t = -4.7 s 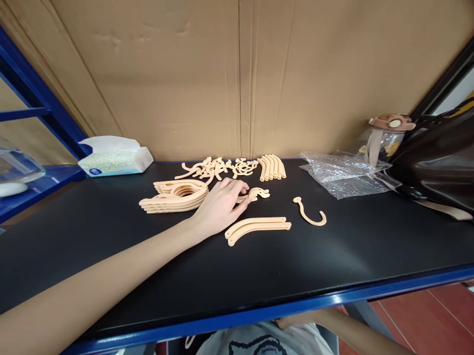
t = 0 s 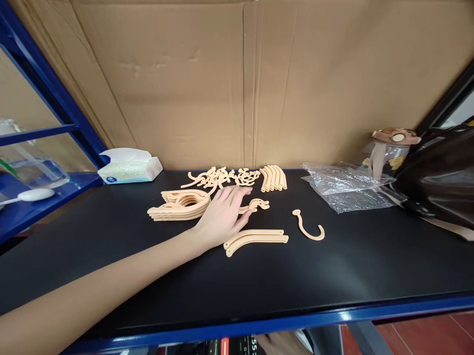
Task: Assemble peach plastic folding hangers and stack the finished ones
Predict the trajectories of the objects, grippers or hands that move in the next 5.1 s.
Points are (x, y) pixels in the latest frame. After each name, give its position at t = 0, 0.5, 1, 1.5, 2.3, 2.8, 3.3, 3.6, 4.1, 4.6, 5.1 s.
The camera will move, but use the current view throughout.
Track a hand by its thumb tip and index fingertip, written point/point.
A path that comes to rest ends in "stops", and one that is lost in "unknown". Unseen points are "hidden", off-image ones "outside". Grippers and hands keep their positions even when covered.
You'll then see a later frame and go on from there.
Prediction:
peach plastic hanger hook: (307, 234) (307, 234) (307, 234) (307, 234) (289, 217) (294, 216) (284, 198) (283, 195) (277, 199) stops
left hand: (251, 209)/(253, 195) (242, 214)/(247, 205) (243, 214)/(248, 209) (244, 216)/(248, 218) unknown
right hand: outside/(241, 333) outside/(237, 333) (300, 198)/(286, 202) (308, 206)/(286, 213) (300, 206)/(302, 211) (287, 213)/(285, 214) (276, 219)/(280, 219) (276, 212)/(276, 217) (273, 213)/(274, 210) (273, 215)/(272, 206) (274, 216)/(273, 206)

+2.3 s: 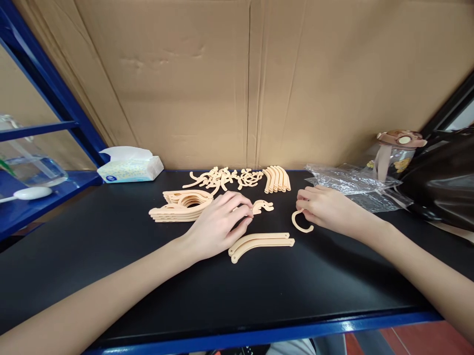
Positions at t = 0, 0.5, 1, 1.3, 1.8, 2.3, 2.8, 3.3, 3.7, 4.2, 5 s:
peach plastic hanger hook: (295, 219) (302, 219) (293, 200) (291, 197) (285, 201) stops
curved peach hanger arm: (261, 243) (261, 243) (261, 243) (263, 243) (268, 245) (268, 242) (270, 246) (272, 249) (275, 243) (259, 222) (255, 233)
curved peach hanger arm: (258, 236) (258, 236) (258, 236) (260, 237) (264, 239) (265, 237) (266, 236) (286, 242) stops
right hand: (306, 208)/(308, 214) (294, 216)/(292, 217) (284, 221)/(287, 221) (284, 215)/(283, 219) (280, 216)/(281, 212) (280, 217)/(279, 208) (282, 218)/(280, 208) (282, 218)/(279, 209) (282, 217)/(279, 208) (282, 220)/(281, 210) (282, 216)/(278, 208)

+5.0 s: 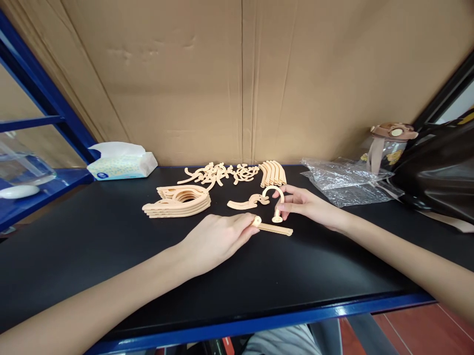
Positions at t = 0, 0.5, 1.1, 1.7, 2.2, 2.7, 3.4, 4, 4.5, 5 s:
peach plastic hanger hook: (281, 194) (285, 192) (280, 194) (279, 198) (279, 195) (281, 193) (283, 192) (282, 194) (284, 191) (259, 186)
curved peach hanger arm: (250, 225) (253, 236) (260, 230) (265, 235) (265, 233) (264, 231) (265, 228) (265, 227) (261, 227) (236, 233)
left hand: (254, 227)/(246, 234) (246, 242)/(243, 248) (259, 238)/(261, 234) (262, 241)/(262, 234) (262, 238)/(256, 236) (261, 236)/(255, 234) (262, 233)/(259, 232) (263, 232)/(258, 231) (258, 230)/(262, 231) (256, 215)/(252, 222)
right hand: (276, 206)/(273, 199) (280, 210)/(281, 200) (279, 211)/(274, 199) (277, 218)/(270, 199) (278, 216)/(270, 190) (276, 213)/(272, 189) (278, 210)/(272, 184) (277, 212)/(271, 187) (276, 213)/(274, 186) (273, 219)/(263, 189)

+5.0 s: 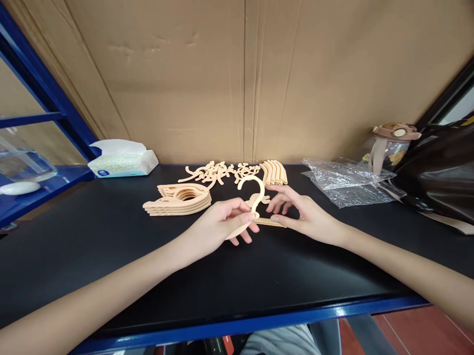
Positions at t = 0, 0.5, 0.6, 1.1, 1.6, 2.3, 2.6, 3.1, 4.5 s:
peach plastic hanger hook: (261, 185) (237, 176) (238, 176) (243, 180) (255, 191) (254, 198) (256, 199) (257, 203) (268, 207)
curved peach hanger arm: (237, 232) (222, 217) (222, 217) (222, 223) (225, 236) (222, 238) (223, 239) (222, 243) (212, 231)
curved peach hanger arm: (269, 222) (263, 219) (263, 216) (270, 216) (270, 218) (272, 223) (272, 222) (272, 227) (278, 231)
left hand: (258, 214)/(253, 221) (242, 195)/(238, 201) (242, 196)/(239, 200) (245, 196)/(251, 203) (255, 211)/(260, 214) (254, 217)/(256, 227) (256, 220)/(262, 224) (258, 224)/(259, 232) (257, 238)/(254, 233)
right hand: (275, 219)/(265, 188) (280, 217)/(262, 216) (283, 214)/(263, 216) (274, 219)/(268, 214) (272, 223)/(270, 217) (274, 226)/(271, 224) (273, 226)/(272, 223) (273, 231)/(270, 227) (271, 237)/(282, 234)

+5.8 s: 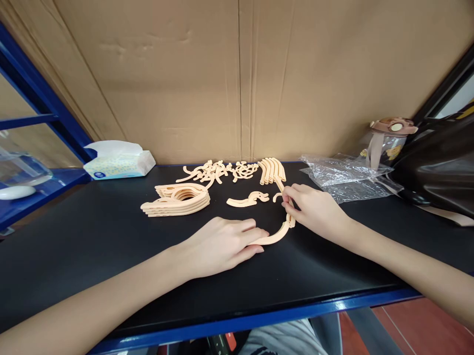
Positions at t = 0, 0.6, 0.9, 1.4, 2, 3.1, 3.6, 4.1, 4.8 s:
peach plastic hanger hook: (281, 196) (273, 214) (274, 214) hidden hidden (274, 200) stops
curved peach hanger arm: (267, 240) (278, 236) (278, 234) (271, 230) (269, 227) (273, 221) (272, 225) stops
curved peach hanger arm: (284, 197) (268, 206) (268, 207) (270, 205) (278, 203) (278, 194) stops
small notched peach hanger end piece: (249, 202) (249, 202) (249, 202) (244, 206) (244, 205) (251, 223) (250, 228) stops
small notched peach hanger end piece: (252, 196) (252, 196) (252, 196) (247, 198) (243, 200) (238, 205) stops
left hand: (260, 247)/(267, 238) (255, 235)/(260, 232) (253, 224)/(258, 219) (242, 213)/(238, 212) (241, 213)/(242, 208) (253, 228)/(247, 227) (254, 234)/(245, 236) stops
right hand: (288, 201)/(290, 205) (284, 210)/(278, 213) (287, 210)/(277, 212) (275, 229)/(271, 218) (274, 229)/(275, 230) (274, 227)/(266, 226) (273, 232)/(264, 230) stops

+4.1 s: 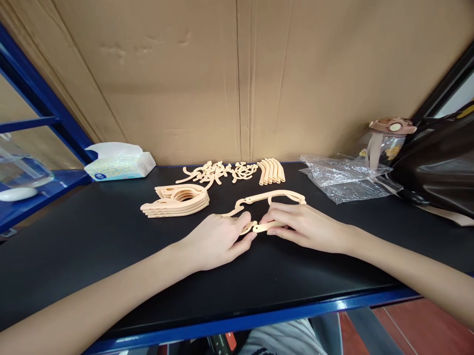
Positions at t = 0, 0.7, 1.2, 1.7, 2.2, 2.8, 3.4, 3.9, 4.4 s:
peach plastic hanger hook: (270, 200) (269, 201) (266, 203) (267, 204) (268, 209) (266, 210) stops
curved peach hanger arm: (274, 193) (273, 194) (271, 196) (273, 196) (274, 202) (272, 204) (271, 205) (270, 204) (267, 202)
small notched peach hanger end piece: (248, 228) (248, 229) (248, 233) (248, 235) (249, 238) stops
left hand: (252, 233)/(242, 236) (253, 235)/(243, 237) (251, 236)/(242, 238) (249, 238)/(241, 238) (249, 238)/(240, 238) (253, 244)/(240, 241) (254, 248)/(242, 244) stops
right hand: (271, 231)/(263, 230) (271, 233)/(263, 232) (269, 233)/(264, 233) (269, 234)/(266, 234) (269, 235)/(267, 237) stops

